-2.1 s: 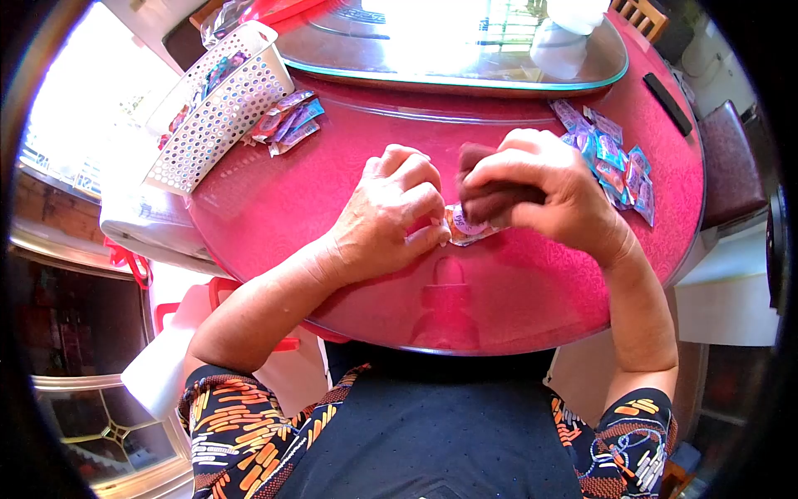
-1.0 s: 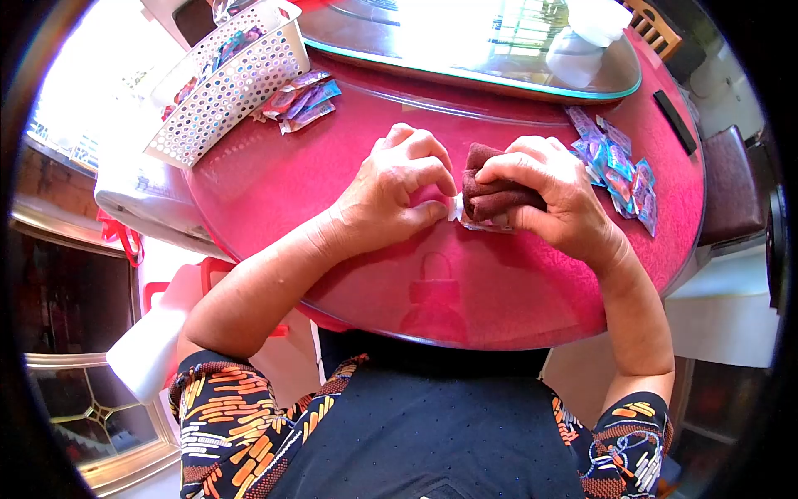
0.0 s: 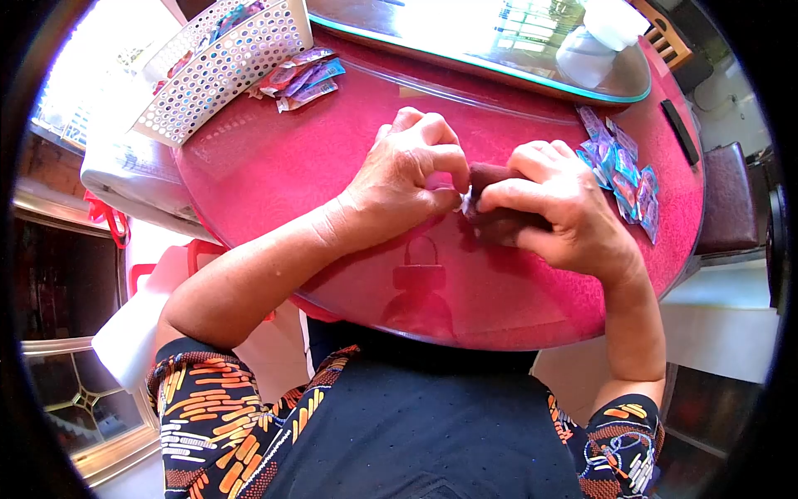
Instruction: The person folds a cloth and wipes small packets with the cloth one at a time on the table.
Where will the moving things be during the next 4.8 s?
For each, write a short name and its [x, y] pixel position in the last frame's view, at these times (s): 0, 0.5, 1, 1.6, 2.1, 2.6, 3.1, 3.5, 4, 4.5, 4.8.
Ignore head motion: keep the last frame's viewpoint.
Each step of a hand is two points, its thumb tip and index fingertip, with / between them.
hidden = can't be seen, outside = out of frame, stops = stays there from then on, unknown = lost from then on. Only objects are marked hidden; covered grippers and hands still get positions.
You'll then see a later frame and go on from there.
folded dark brown cloth: [501, 210] [536, 212] [544, 182] [569, 181] [569, 179] [570, 177] [579, 155] [572, 150] [547, 164] [538, 178] [561, 153]
small orange packet: [468, 202] [489, 204] [497, 207] [508, 214] [515, 201] [514, 196] [508, 179] [493, 188] [497, 192] [494, 186] [500, 186]
left hand: [448, 195]/[455, 189] [452, 199]/[459, 193] [449, 198]/[458, 193] [463, 218]/[471, 192] [470, 234]/[493, 210] [474, 218]/[489, 205] [482, 160]/[481, 173] [460, 169]/[462, 162] [465, 189]/[474, 175] stops
right hand: [511, 229]/[490, 206] [546, 229]/[529, 208] [550, 196]/[535, 178] [574, 209]/[555, 175] [572, 204]/[553, 168] [575, 207]/[553, 167] [577, 176]/[567, 137] [564, 169]/[560, 136] [548, 179]/[538, 152] [540, 186]/[527, 158] [552, 175]/[544, 141]

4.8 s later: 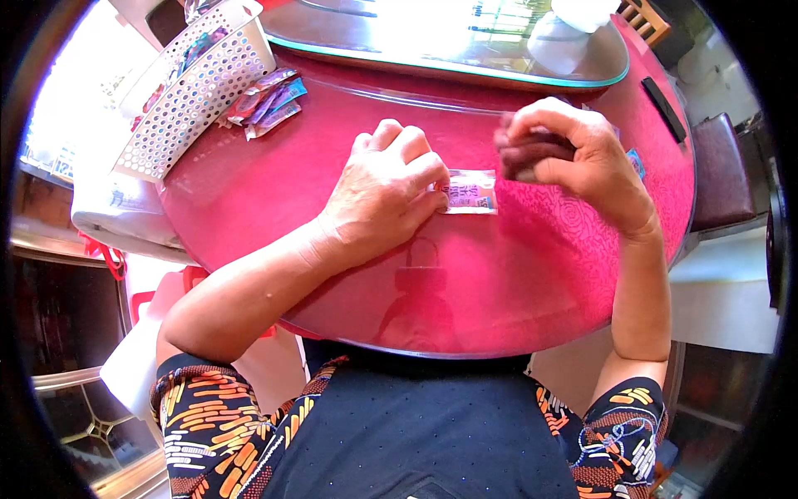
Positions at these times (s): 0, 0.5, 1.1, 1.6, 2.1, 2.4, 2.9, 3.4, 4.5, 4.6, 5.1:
folded dark brown cloth: [529, 152] [507, 201] [503, 236] [525, 183] [508, 187] [505, 200] [488, 202] [487, 209] [527, 188] [498, 198] [510, 189]
small orange packet: [469, 192] [464, 203] [458, 209] [477, 215] [473, 213] [467, 208] hidden hidden [485, 208] stops
left hand: [437, 197]/[439, 184] [437, 192]/[449, 183] [447, 200]/[450, 165] [457, 226]/[462, 194] [448, 225]/[450, 193] [444, 219]/[453, 183] [443, 216]/[448, 189] [446, 218]/[449, 190] [452, 233]/[465, 198] [449, 229]/[462, 196] [444, 218]/[467, 201]
right hand: [521, 176]/[509, 142] [522, 216]/[490, 194] [515, 253]/[484, 230] [536, 201]/[508, 170] [520, 200]/[495, 172] [513, 219]/[491, 187] [500, 222]/[472, 190] [505, 224]/[477, 201] [535, 213]/[506, 177] [510, 219]/[482, 182] [521, 211]/[498, 176]

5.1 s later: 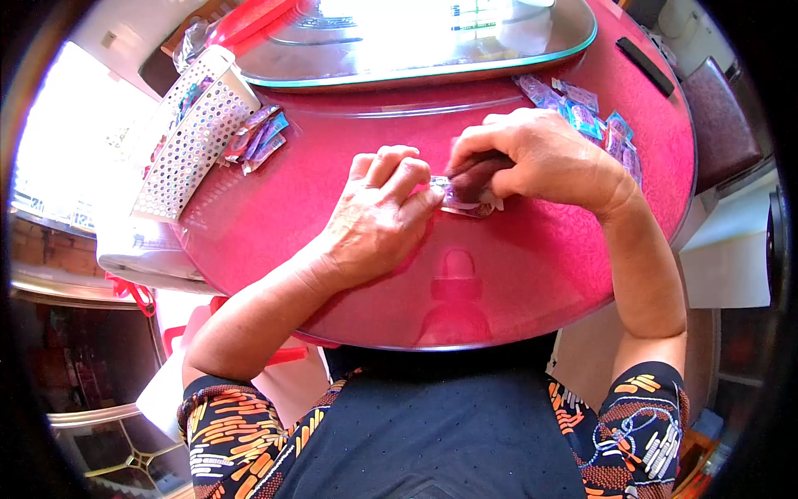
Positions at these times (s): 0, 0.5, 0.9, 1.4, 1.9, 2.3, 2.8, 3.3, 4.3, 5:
folded dark brown cloth: [476, 176] [494, 201] [509, 143] [506, 124] [433, 170] [434, 181] [476, 158] [476, 158] [556, 76] [486, 169]
small orange packet: [464, 201] [451, 195] [460, 193] [456, 194] [411, 198] [407, 195] [292, 154] [285, 134] [263, 154] [263, 154]
small blue packet: hidden hidden hidden hidden hidden hidden hidden hidden [539, 143] [445, 180]
left hand: [423, 216]/[438, 196] [421, 209]/[436, 195] [420, 212]/[428, 204] [415, 198]/[412, 192] [397, 177]/[391, 169] [398, 180]/[390, 165] [260, 153]/[247, 142] [294, 155]/[284, 147] [513, 201]/[522, 163] [428, 198]/[430, 177]
right hand: [491, 195]/[463, 165] [519, 212]/[475, 195] [532, 168]/[487, 139] [517, 153]/[482, 116] [438, 179]/[418, 156] [447, 196]/[424, 183] [491, 170]/[463, 152] [493, 177]/[463, 149] [543, 62]/[534, 33] [501, 182]/[473, 161]

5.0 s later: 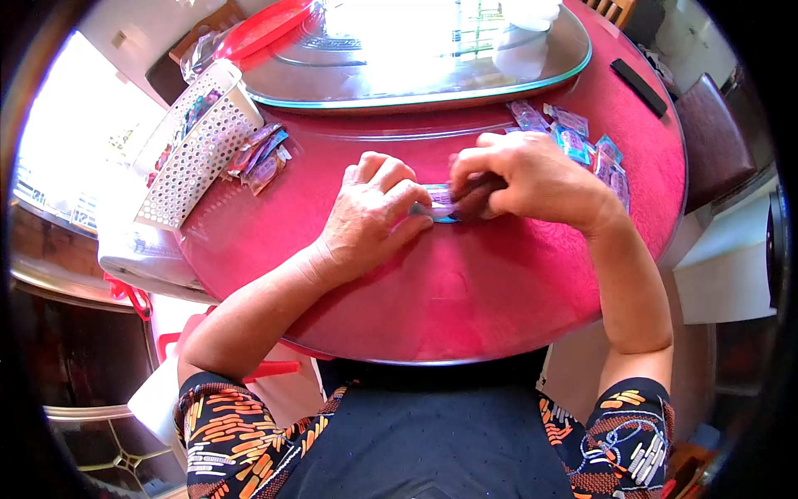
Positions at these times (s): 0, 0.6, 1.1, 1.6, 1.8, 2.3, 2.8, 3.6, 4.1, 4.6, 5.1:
folded dark brown cloth: [476, 193] [472, 179] [501, 192] [495, 185] [494, 180] [446, 213] [463, 205] [463, 216] [488, 246] [454, 209] [510, 208]
small blue packet: [438, 203] [443, 203] [445, 206] [436, 215] [452, 226] [449, 240] [444, 233] [444, 236] [444, 233] [448, 241] [453, 235]
left hand: [421, 221]/[423, 200] [421, 220]/[425, 204] [419, 211]/[432, 195] [423, 215]/[433, 203] [429, 231]/[445, 210] [412, 231]/[411, 214] [410, 223]/[411, 215] [411, 225]/[409, 217] [411, 223]/[408, 216] [411, 221]/[409, 214] [417, 226]/[418, 210]
right hand: [490, 206]/[464, 186] [484, 197]/[456, 176] [520, 216]/[483, 194] [502, 207]/[468, 179] [500, 204]/[468, 173] [459, 223]/[438, 197] [472, 211]/[450, 192] [474, 224]/[449, 207] [502, 253]/[467, 242] [478, 215]/[435, 197] [536, 230]/[491, 214]

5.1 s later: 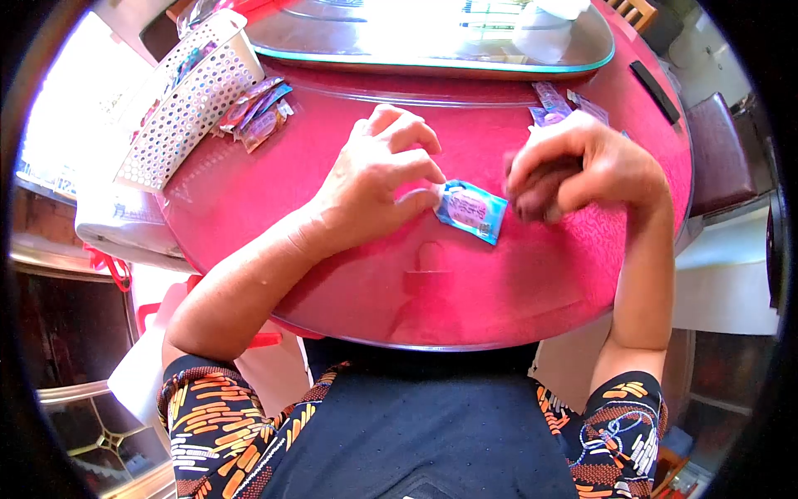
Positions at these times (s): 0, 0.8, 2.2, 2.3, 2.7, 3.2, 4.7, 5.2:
folded dark brown cloth: [539, 188] [542, 162] [536, 158] [522, 167] [494, 179] [483, 201] [518, 153] [504, 175]
small blue packet: [471, 211] [482, 220] [474, 210] [475, 209] [474, 209] [453, 221] [462, 196] [460, 197]
left hand: [433, 198]/[436, 180] [438, 233]/[457, 218] [438, 213]/[429, 201] [439, 224]/[435, 208] [437, 215]/[439, 194] [435, 212]/[437, 190] [438, 211]/[443, 178] [439, 204]/[443, 174]
right hand: [563, 215]/[518, 192] [549, 190]/[519, 158] [544, 183]/[514, 156] [534, 195]/[500, 168] [500, 189]/[475, 162] [506, 210]/[468, 190] [527, 167]/[504, 140] [519, 186]/[490, 164]

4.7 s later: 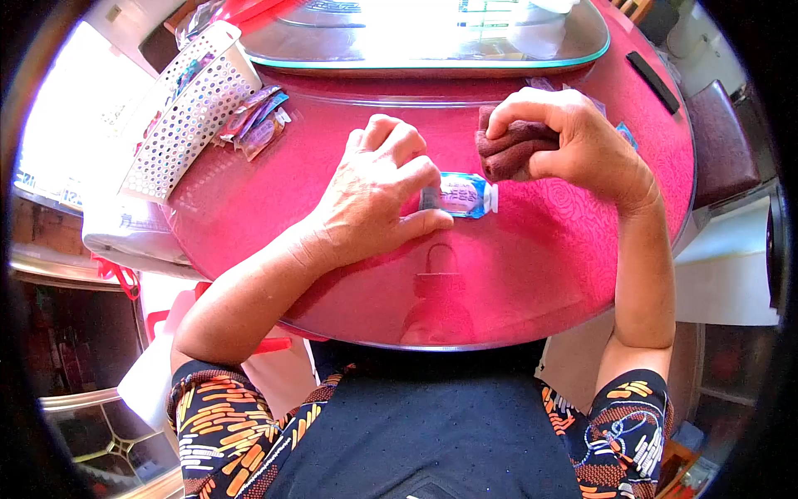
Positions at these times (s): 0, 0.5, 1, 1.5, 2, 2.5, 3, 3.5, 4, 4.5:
folded dark brown cloth: [512, 150] [499, 173] [476, 204] [488, 180] [526, 152] [499, 154] [463, 190] [478, 203] [496, 169] [487, 140]
small blue packet: [459, 196] [456, 197] [433, 188] [448, 189] [445, 182] [461, 199] [433, 192] [440, 195] [462, 191] [464, 192]
left hand: [435, 212]/[438, 178] [436, 205]/[439, 175] [436, 204]/[433, 170] [437, 205]/[431, 171] [426, 192]/[446, 174] [432, 221]/[431, 191] [416, 190]/[433, 175] [416, 194]/[434, 174] [423, 186]/[421, 173] [421, 185]/[413, 172]
right hand: [522, 164]/[497, 137] [514, 184]/[484, 163] [496, 209]/[462, 199] [503, 195]/[468, 165] [532, 170]/[507, 140] [507, 171]/[479, 140] [477, 197]/[450, 181] [492, 217]/[460, 195] [504, 179]/[480, 158] [497, 150]/[471, 132]

